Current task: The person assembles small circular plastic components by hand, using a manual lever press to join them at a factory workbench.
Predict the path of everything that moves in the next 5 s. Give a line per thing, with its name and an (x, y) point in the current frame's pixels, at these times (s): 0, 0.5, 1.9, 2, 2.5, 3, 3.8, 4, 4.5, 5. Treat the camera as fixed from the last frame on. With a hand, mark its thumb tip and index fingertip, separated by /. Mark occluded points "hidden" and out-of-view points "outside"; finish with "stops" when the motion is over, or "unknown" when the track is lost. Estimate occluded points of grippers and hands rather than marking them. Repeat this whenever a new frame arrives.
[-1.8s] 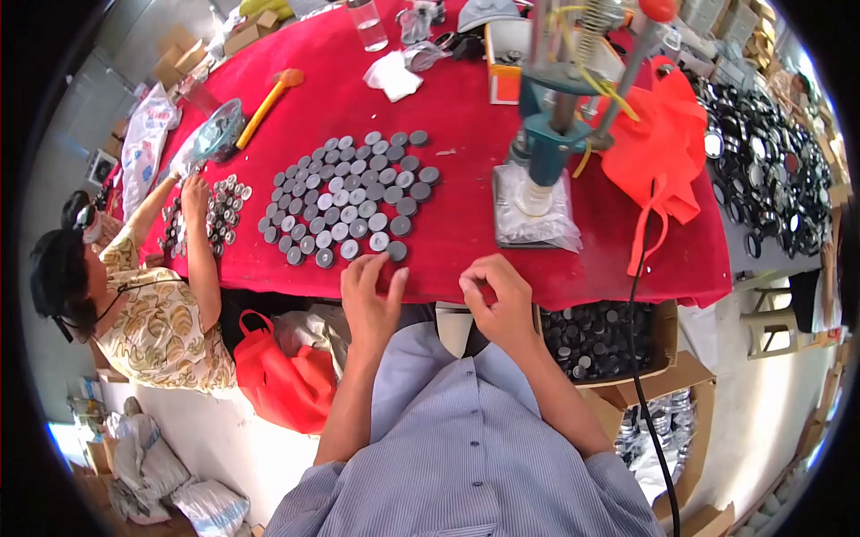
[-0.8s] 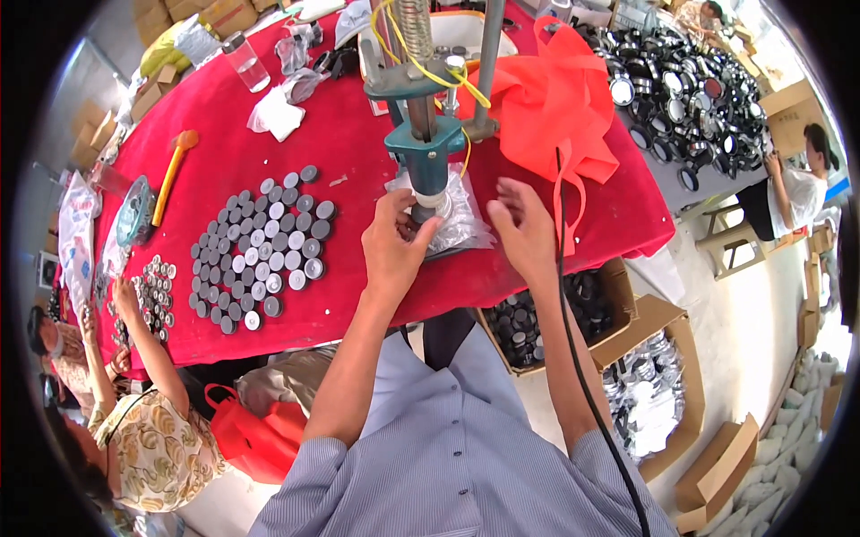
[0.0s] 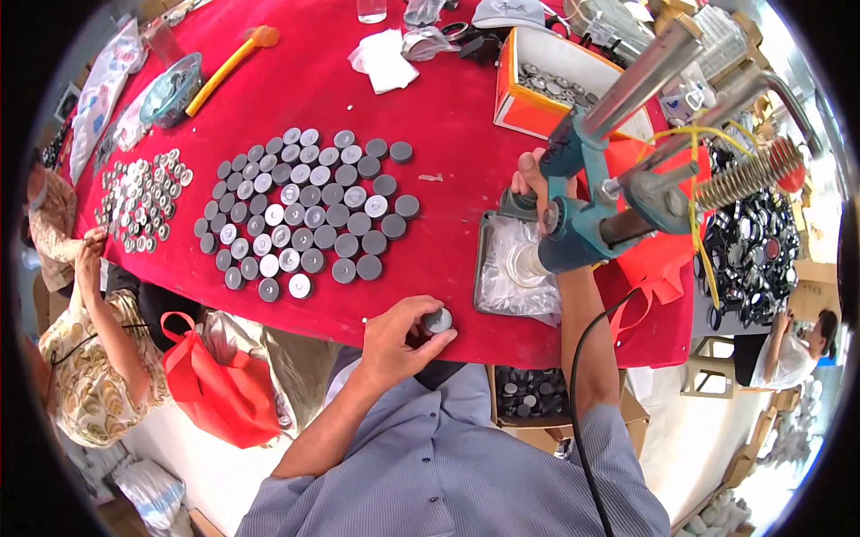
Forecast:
teal manual lever press: (589, 208) (532, 190) (552, 218) (550, 210) (528, 186) stops
gray round plastic cap: (435, 320) (433, 319) (430, 299) (420, 301) (404, 314) (321, 331) (305, 332) (359, 288) (450, 245) (459, 241)
left hand: (450, 331)/(436, 305) (452, 333)/(433, 305) (436, 307)/(447, 267) (428, 311)/(435, 274) (416, 323)/(420, 291) (335, 341)/(325, 307) (321, 348)/(294, 304) (370, 306)/(351, 265) (457, 257)/(442, 229) (474, 256)/(456, 215)
right hand: (518, 153)/(525, 175) (487, 136)/(501, 166) (461, 314)/(470, 282) (465, 322)/(468, 292) (446, 312)/(443, 260) (400, 258)/(438, 201) (376, 253)/(381, 213) (398, 308)/(390, 276) (501, 351)/(497, 339) (749, 197)/(730, 159)

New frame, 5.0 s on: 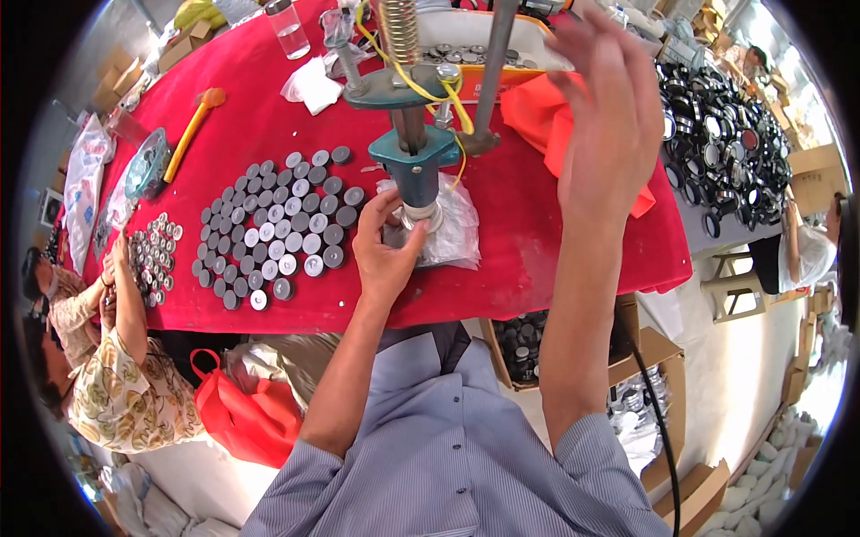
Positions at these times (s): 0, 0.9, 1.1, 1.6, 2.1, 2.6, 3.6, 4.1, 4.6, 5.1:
gray round plastic cap: (333, 256) (333, 256) (333, 256) (342, 257) (383, 228) (410, 220) hidden hidden hidden hidden
gray round plastic cap: (355, 196) (355, 196) (355, 196) (355, 196) (355, 196) (355, 196) (357, 209) (398, 219) hidden hidden
gray round plastic cap: (313, 266) (313, 266) (313, 266) (313, 266) (313, 266) (313, 266) (313, 266) (313, 266) (313, 266) (330, 259)
left hand: (425, 224)/(397, 192) (431, 226)/(401, 189) (388, 241)/(368, 209) (352, 278)/(344, 260) (398, 237)/(369, 209) (436, 227)/(400, 188) (368, 214)/(362, 194) (409, 232)/(390, 201) (392, 241)/(370, 209) (343, 269)/(329, 255)
right hand: (612, 44)/(579, 24) (592, 343)/(563, 300) (559, 363)/(540, 336) (547, 356)/(536, 329) outside outside (535, 360)/(526, 332) (555, 38)/(526, 32) (550, 9)/(524, 4) (542, 362)/(534, 331)

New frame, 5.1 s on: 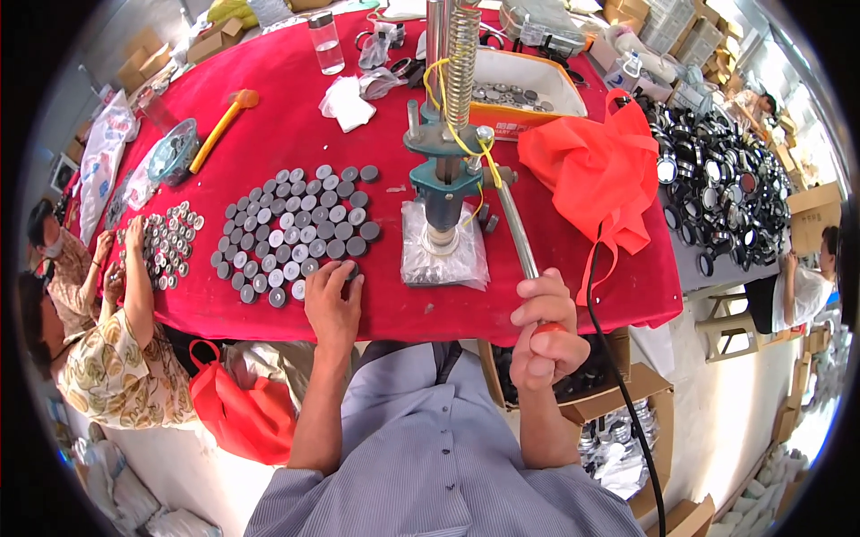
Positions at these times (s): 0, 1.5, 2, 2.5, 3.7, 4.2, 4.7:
gray round plastic cap: (356, 246) hidden (354, 253) (392, 248) hidden hidden hidden
gray round plastic cap: (370, 231) (370, 231) (370, 231) (370, 231) (372, 240) (402, 242) (431, 234)
left hand: (357, 280)/(347, 265) (381, 260)/(368, 239) (367, 263)/(364, 241) (406, 258)/(384, 223) (377, 248)/(376, 231) (410, 251)/(393, 227) (445, 245)/(426, 212)
right hand: (537, 363)/(532, 338) (570, 308)/(553, 271) (534, 371)/(532, 341) (571, 318)/(563, 266) (532, 374)/(535, 344) (546, 362)/(547, 318) (587, 110)/(564, 90)

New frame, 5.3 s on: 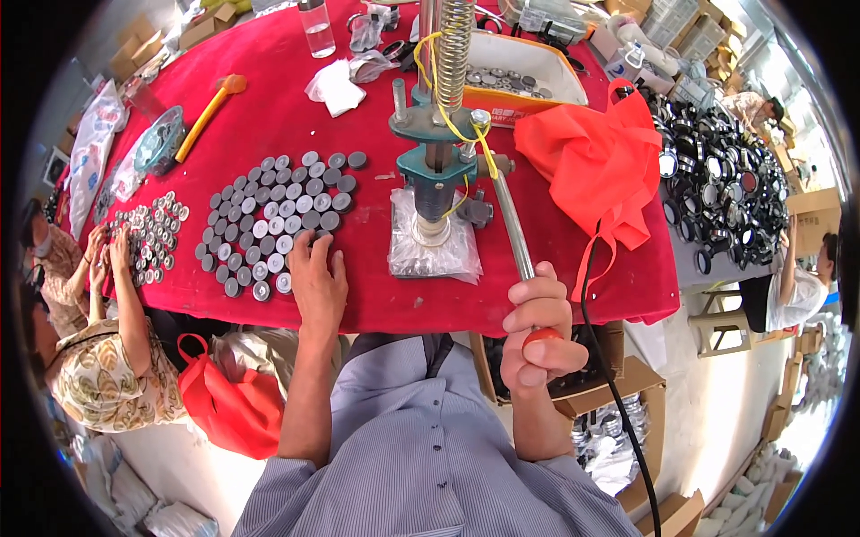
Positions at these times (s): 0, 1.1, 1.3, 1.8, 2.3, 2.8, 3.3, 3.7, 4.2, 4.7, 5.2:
gray round plastic cap: (320, 240) (426, 228) hidden hidden hidden hidden hidden hidden hidden hidden hidden
gray round plastic cap: (329, 220) (329, 220) (333, 224) (340, 232) (414, 230) hidden hidden hidden hidden hidden hidden
gray round plastic cap: (341, 201) (341, 201) (341, 201) (341, 201) (341, 201) (344, 205) (347, 209) (369, 225) (425, 225) hidden hidden
gray round plastic cap: (347, 184) (347, 184) (347, 184) (347, 184) (347, 184) (347, 184) (347, 184) (347, 184) (347, 184) (347, 184) (356, 200)
left hand: (336, 253)/(327, 235) (430, 240)/(411, 205) (349, 229)/(340, 212) (350, 238)/(346, 222) (420, 245)/(402, 213) (373, 223)/(361, 200) (354, 219)/(349, 205) (377, 237)/(358, 215) (438, 239)/(419, 198) (350, 199)/(346, 179) (364, 204)/(360, 183)
right hand: (531, 378)/(531, 346) (610, 88)/(574, 68) (587, 337)/(571, 279) (533, 373)/(536, 341) (609, 69)/(580, 47) (582, 342)/(570, 281) (528, 375)/(533, 348) (600, 315)/(586, 240) (612, 79)/(570, 48) (529, 378)/(530, 350) (528, 380)/(536, 346)

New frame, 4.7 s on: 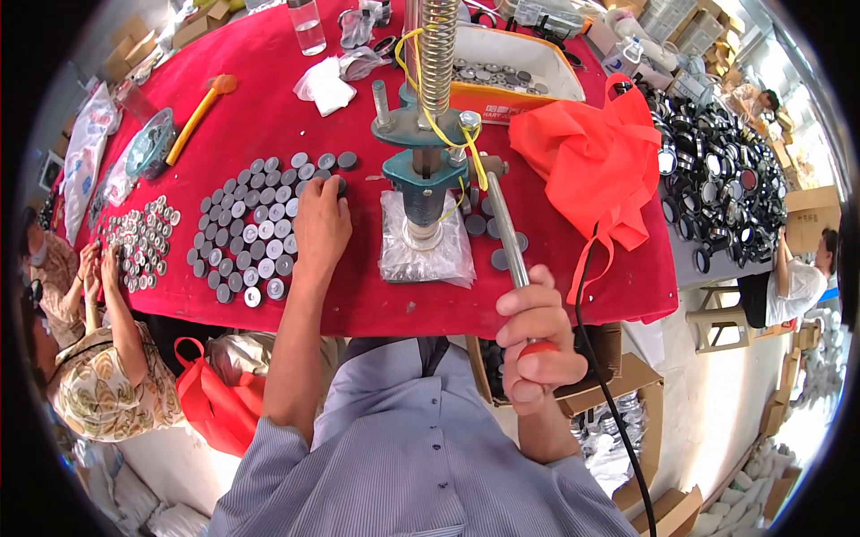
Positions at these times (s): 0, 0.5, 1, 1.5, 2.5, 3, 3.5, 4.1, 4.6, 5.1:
gray round plastic cap: (336, 187) (345, 202) (411, 230) hidden hidden hidden hidden hidden hidden hidden
gray round plastic cap: (347, 160) (347, 160) (347, 160) (347, 160) (397, 234) hidden hidden hidden hidden hidden
gray round plastic cap: (312, 204) (312, 204) (312, 204) (312, 204) (312, 204) (312, 204) (316, 207) (342, 217) (414, 227) hidden
left hand: (340, 200)/(335, 181) (354, 205)/(349, 184) (421, 243)/(406, 206) (366, 201)/(357, 169) (400, 248)/(387, 205) (417, 243)/(402, 203) (324, 218)/(316, 202) (351, 221)/(332, 202) (431, 238)/(404, 196) (420, 251)/(391, 201)
right hand: (521, 391)/(522, 363) (520, 393)/(528, 358) (604, 109)/(583, 71) (559, 367)/(563, 299) (599, 216)/(591, 177) (612, 227)/(590, 146) (504, 384)/(524, 362) (589, 154)/(586, 100) (587, 23)/(567, 25) (557, 352)/(572, 277)

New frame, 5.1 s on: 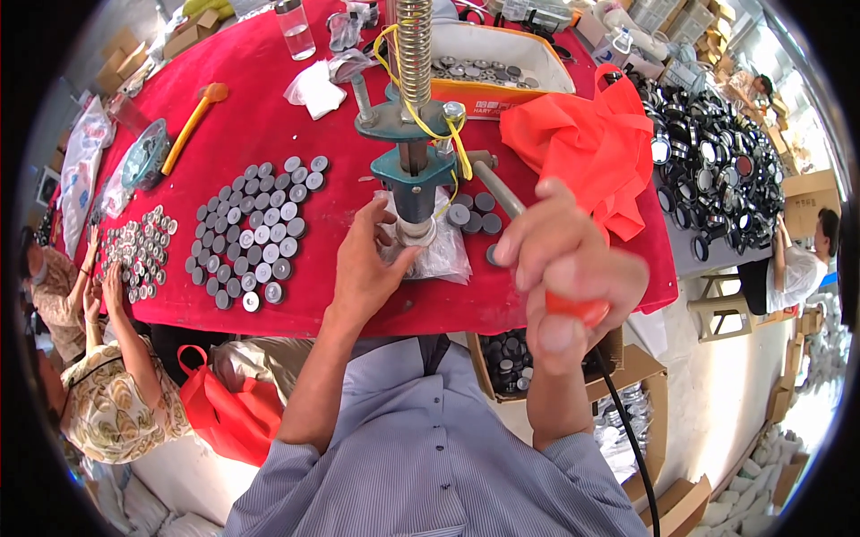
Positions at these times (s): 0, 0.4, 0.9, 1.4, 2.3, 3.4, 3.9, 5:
gray round plastic cap: (296, 227) (305, 231) (314, 235) (406, 227) hidden hidden hidden hidden
gray round plastic cap: (314, 180) (314, 180) (314, 180) (314, 180) (314, 180) (314, 180) (314, 181) (409, 228)
left hand: (416, 250)/(385, 201) (309, 237)/(300, 216) (323, 241)/(314, 222) (424, 240)/(402, 202) (312, 206)/(306, 185) (407, 238)/(394, 197) (326, 195)/(323, 171) (421, 242)/(401, 197)
right hand: (550, 346)/(563, 269) (500, 379)/(521, 357) (551, 324)/(567, 254) (564, 5)/(545, 8) (495, 376)/(525, 356) (550, 260)/(578, 208) (488, 376)/(523, 359) (540, 53)/(543, 26)

